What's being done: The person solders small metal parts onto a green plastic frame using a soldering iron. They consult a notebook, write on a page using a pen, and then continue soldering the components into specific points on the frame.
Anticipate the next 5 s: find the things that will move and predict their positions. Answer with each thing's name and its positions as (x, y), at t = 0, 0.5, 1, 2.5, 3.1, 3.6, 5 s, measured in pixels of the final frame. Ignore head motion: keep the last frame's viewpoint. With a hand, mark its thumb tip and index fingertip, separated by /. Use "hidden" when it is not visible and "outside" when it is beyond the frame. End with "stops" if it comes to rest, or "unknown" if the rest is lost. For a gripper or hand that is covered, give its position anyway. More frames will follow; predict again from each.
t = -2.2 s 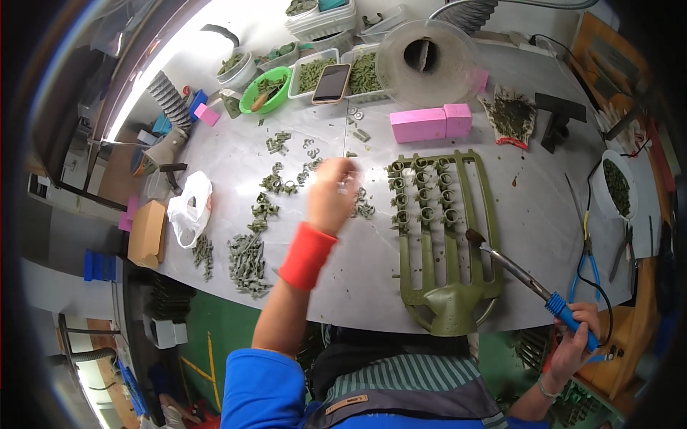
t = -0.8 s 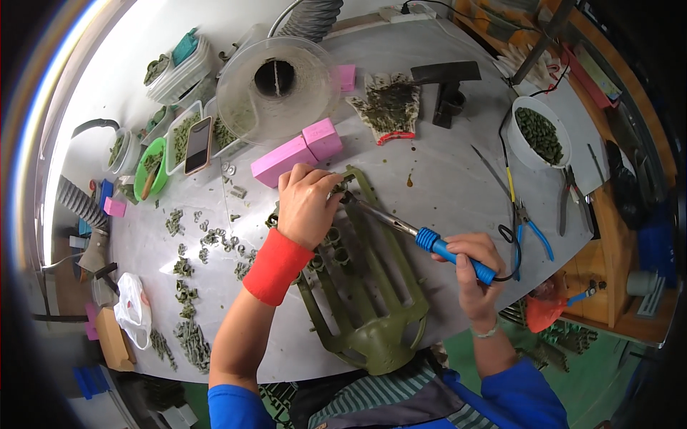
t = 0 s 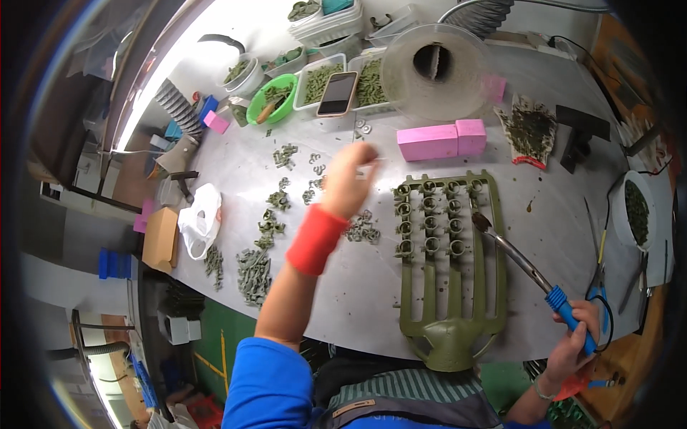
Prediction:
blue-handled soldering iron: (542, 282) (546, 291) (550, 296) (527, 270) (544, 305) (545, 310) (545, 320)
small green plastic ring clip: hidden (282, 199) (282, 189) (476, 209) stops
small green plastic ring clip: hidden hidden hidden hidden hidden (324, 205) (480, 225)
left hand: (377, 165)/(376, 154) (287, 203)/(284, 203) (289, 190)/(288, 187) (471, 212)/(477, 197) (351, 179)/(350, 177) (329, 212)/(327, 197) (433, 199)/(432, 187)
right hand: (578, 326)/(574, 313) (584, 334)/(577, 321) (587, 339)/(580, 328) (550, 309)/(546, 299) (577, 345)/(573, 334) (580, 353)/(577, 344) (579, 359)/(575, 348)

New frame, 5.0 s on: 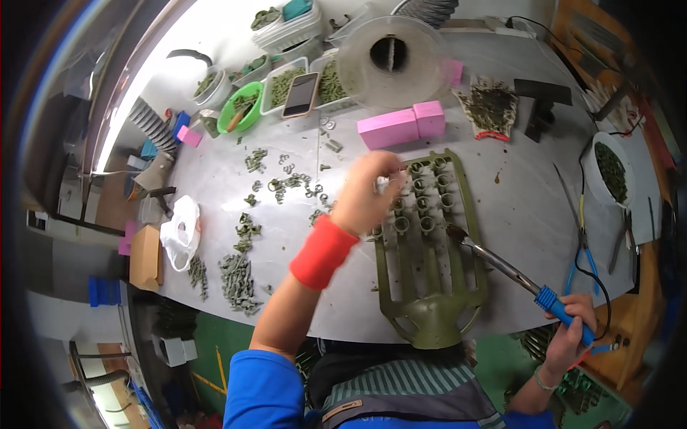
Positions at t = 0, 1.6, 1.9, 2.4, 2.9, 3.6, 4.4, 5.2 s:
blue-handled soldering iron: (529, 285) (526, 295) (515, 289) (521, 295) (558, 287) (564, 258) (550, 257) (515, 219)
small green plastic ring clip: hidden hidden hidden hidden hidden (255, 227) (392, 177) (458, 166)
left hand: (398, 181)/(396, 170) (434, 244)/(449, 222) (444, 235)/(451, 215) (442, 231)/(451, 212) (394, 346)/(399, 324) (261, 234)/(253, 222) (391, 185)/(398, 166) (451, 172)/(457, 156)
right hand: (573, 320)/(567, 310) (565, 329)/(560, 319) (549, 324)/(545, 313) (555, 328)/(551, 318) (595, 327)/(588, 320) (608, 305)/(598, 291) (590, 295)/(582, 285) (544, 254)/(540, 245)

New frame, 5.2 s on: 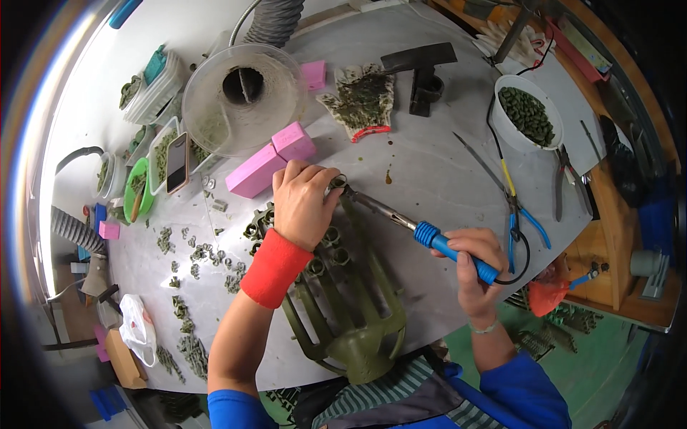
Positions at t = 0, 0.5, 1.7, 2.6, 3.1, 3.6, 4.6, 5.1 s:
blue-handled soldering iron: (413, 225) (454, 247) (444, 261) (466, 266) (480, 259) (487, 262) (446, 274) (455, 277)
small green plastic ring clip: hidden hidden hidden hidden (179, 297) (193, 272) (354, 228) (354, 223)
left hand: (335, 191)/(336, 172) (337, 190)/(326, 169) (337, 220)/(337, 199) (348, 212)/(343, 190) (176, 295)/(175, 297) (194, 280)/(193, 273) (353, 236)/(354, 215) (354, 231)/(356, 211)
right hand: (460, 252)/(453, 243) (514, 271)/(502, 267) (498, 284)/(491, 277) (525, 288)/(514, 283) (544, 282)/(531, 275) (553, 285)/(537, 278) (494, 299)/(487, 289) (505, 300)/(499, 293)

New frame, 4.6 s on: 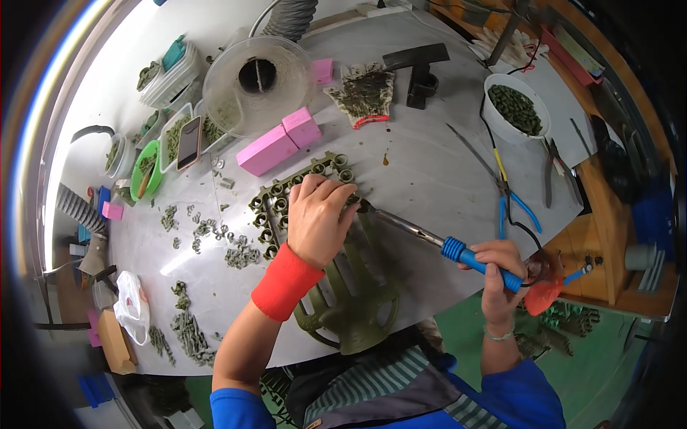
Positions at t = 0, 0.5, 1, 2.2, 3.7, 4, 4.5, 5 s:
blue-handled soldering iron: (438, 241) (447, 247) (478, 249) (448, 257) (514, 228) (497, 226) (477, 252) (455, 259)
green plastic frame: (330, 254) (330, 254) (330, 254) (330, 254) (336, 238) stops
small green plastic ring clip: hidden hidden hidden (365, 217) (364, 198) stops
small green plastic ring clip: hidden hidden hidden hidden hidden hidden (170, 303) (239, 286)
left hand: (352, 209)/(353, 189) (352, 206)/(355, 187) (178, 262)/(182, 257) (362, 226)/(364, 206) (350, 328)/(351, 316) (197, 295)/(196, 295) (175, 295)/(172, 293) (252, 289)/(249, 274)
right hand: (486, 265)/(478, 257) (496, 269)/(491, 262) (538, 265)/(526, 259) (495, 281)/(488, 272) (585, 256)/(570, 250) (578, 245)/(562, 241) (558, 262)/(541, 262) (534, 264)/(514, 264)

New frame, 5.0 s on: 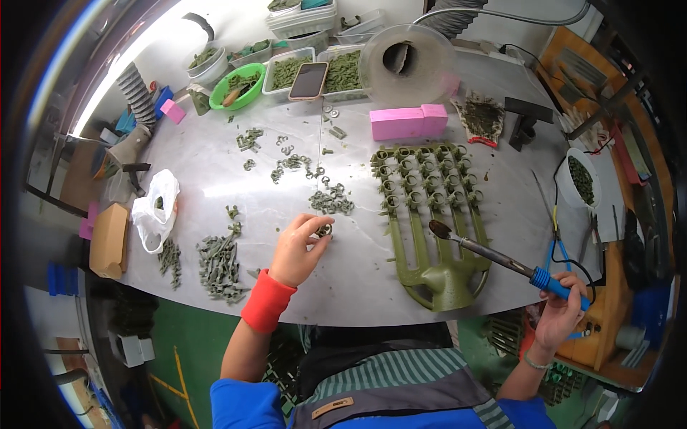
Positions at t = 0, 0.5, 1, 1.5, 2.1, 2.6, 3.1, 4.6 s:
blue-handled soldering iron: (523, 269) (515, 266) (510, 269) (510, 271) (491, 266) (494, 275) (493, 257) (485, 266)
small green plastic ring clip: (324, 228) (285, 221) (298, 223) (293, 221) (288, 220) stops
small grey ring piece: hidden hidden hidden hidden hidden (357, 229) (394, 219) (296, 184)
left hand: (327, 239)/(332, 223) (292, 227)/(291, 211) (309, 226)/(310, 211) (320, 169)/(316, 169) (353, 227)/(354, 219) (355, 233)/(356, 224) (385, 221)/(392, 212) (299, 187)/(295, 181)
right hand: (577, 287)/(564, 284) (572, 285)/(559, 282) (569, 285)/(557, 283) (570, 286)/(559, 283) (559, 279)/(547, 274) (562, 275)/(550, 273) (533, 273)/(524, 270) (552, 273)/(541, 270)

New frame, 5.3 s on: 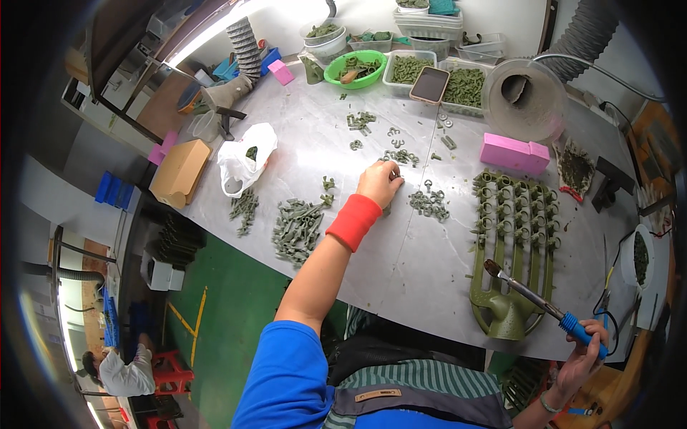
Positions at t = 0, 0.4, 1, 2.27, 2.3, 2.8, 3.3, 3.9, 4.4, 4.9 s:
blue-handled soldering iron: (555, 311) (563, 313) (643, 194) (630, 187) (630, 187) (630, 187) (630, 187) (630, 187) (627, 185) (637, 287)
blue-handled cutting pliers: (602, 316) (602, 316) (602, 316) (566, 303) (553, 296) (498, 261) (518, 278) (580, 306) stops
small green plastic ring clip: (385, 208) (385, 208) (385, 208) (385, 208) (385, 208) (385, 208) (385, 208) (378, 207) (399, 221) (480, 238)
small grey ring piece: (394, 175) (391, 175) (381, 173) (396, 165) (400, 168) (477, 237) (464, 233) hidden hidden hidden
left hand: (400, 179)/(395, 174) (396, 181)/(391, 173) (388, 179)/(384, 173) (398, 179)/(396, 159) (399, 178)/(397, 157) (475, 240)/(480, 233) (464, 235)/(464, 231) (380, 210)/(383, 199) (393, 232)/(403, 216) (470, 246)/(482, 232)
right hand: (597, 335)/(589, 331) (599, 339)/(590, 334) (664, 215)/(658, 212) (564, 315)/(567, 295) (547, 314)/(554, 288) (503, 285)/(512, 252) (525, 306)/(534, 272) (587, 289)/(598, 280) (651, 190)/(647, 192) (651, 323)/(648, 313)

